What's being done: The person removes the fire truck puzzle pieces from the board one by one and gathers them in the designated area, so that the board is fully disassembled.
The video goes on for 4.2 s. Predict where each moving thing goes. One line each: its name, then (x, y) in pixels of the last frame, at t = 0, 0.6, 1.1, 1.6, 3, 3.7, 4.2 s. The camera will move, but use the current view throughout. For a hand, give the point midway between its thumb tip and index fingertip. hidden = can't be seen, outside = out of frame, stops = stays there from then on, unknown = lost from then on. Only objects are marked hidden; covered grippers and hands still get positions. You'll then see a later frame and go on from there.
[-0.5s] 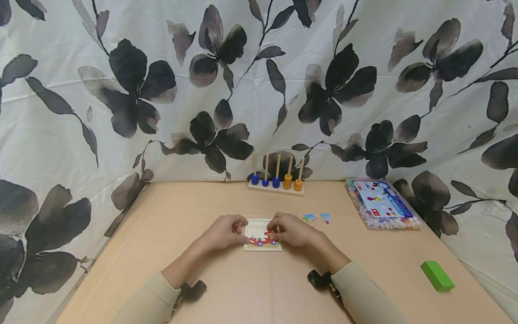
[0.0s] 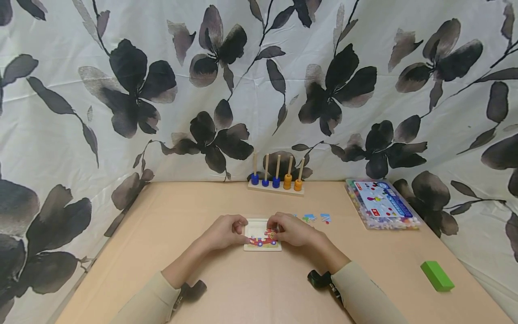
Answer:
red and yellow puzzle piece: (271, 234) (270, 234) (270, 233) (270, 233) (283, 225) (297, 221) (306, 220)
right hand: (268, 234) (268, 234) (268, 232) (269, 232) (283, 223) (297, 218) (307, 217)

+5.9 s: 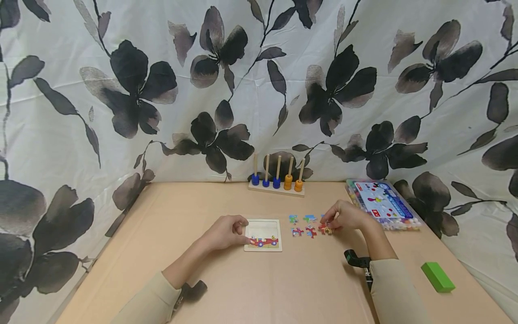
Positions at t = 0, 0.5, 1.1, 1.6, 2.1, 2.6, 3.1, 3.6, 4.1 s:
right hand: (325, 226) (326, 229) (326, 229) (326, 230) (326, 229) (320, 222) (311, 220) (298, 219) (285, 223)

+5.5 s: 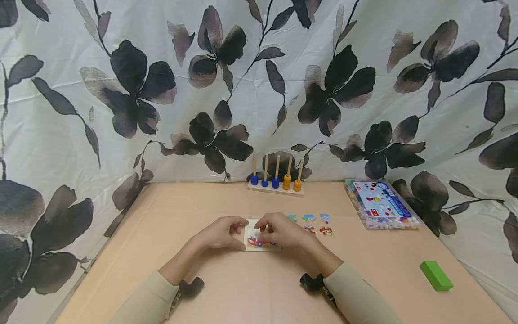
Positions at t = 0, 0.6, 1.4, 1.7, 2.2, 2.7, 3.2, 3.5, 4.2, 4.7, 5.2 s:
red and white striped puzzle piece: (252, 241) (252, 241) (252, 242) (252, 241) (252, 239) (252, 239) (252, 239) (252, 239) (256, 235) (265, 232) (272, 230)
right hand: (255, 235) (251, 242) (251, 244) (251, 243) (251, 241) (251, 241) (250, 239) (251, 238) (256, 234) (266, 229) (272, 228)

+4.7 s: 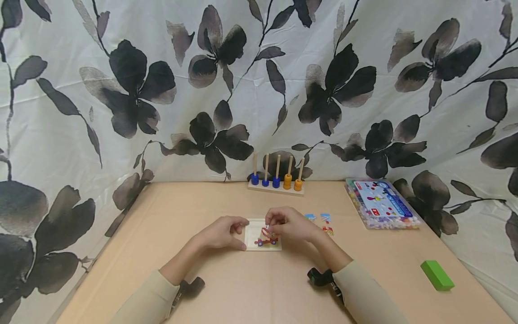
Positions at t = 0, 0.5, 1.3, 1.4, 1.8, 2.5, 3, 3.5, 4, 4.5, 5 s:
red and white striped puzzle piece: (265, 232) (273, 230) (287, 231) (289, 231) (294, 234) (299, 240) (300, 243) stops
right hand: (266, 229) (272, 228) (287, 228) (289, 229) (295, 231) (298, 238) (298, 240) (298, 242) (298, 242) (298, 242) (292, 234)

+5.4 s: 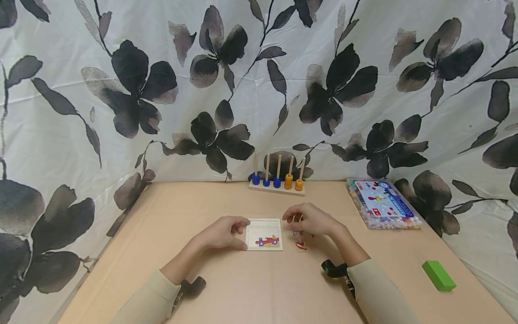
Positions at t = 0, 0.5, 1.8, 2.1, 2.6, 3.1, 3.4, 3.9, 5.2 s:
right hand: (284, 225) (277, 226) (260, 240) (260, 243) (260, 245) (260, 245) (260, 244) (260, 243) (261, 240)

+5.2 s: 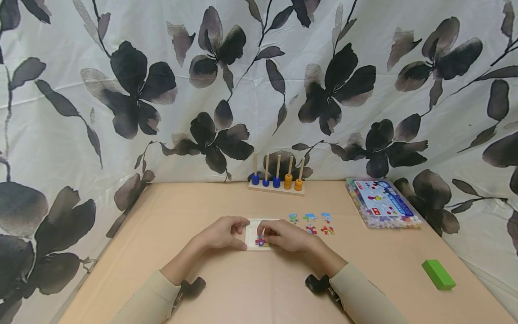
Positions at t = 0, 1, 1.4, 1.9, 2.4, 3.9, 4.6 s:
red puzzle piece with blue wheel: (261, 241) (263, 239) (266, 237) (272, 234) (283, 232) (311, 235) (315, 241)
right hand: (260, 240) (262, 237) (265, 236) (271, 234) (282, 231) (311, 233) (314, 239)

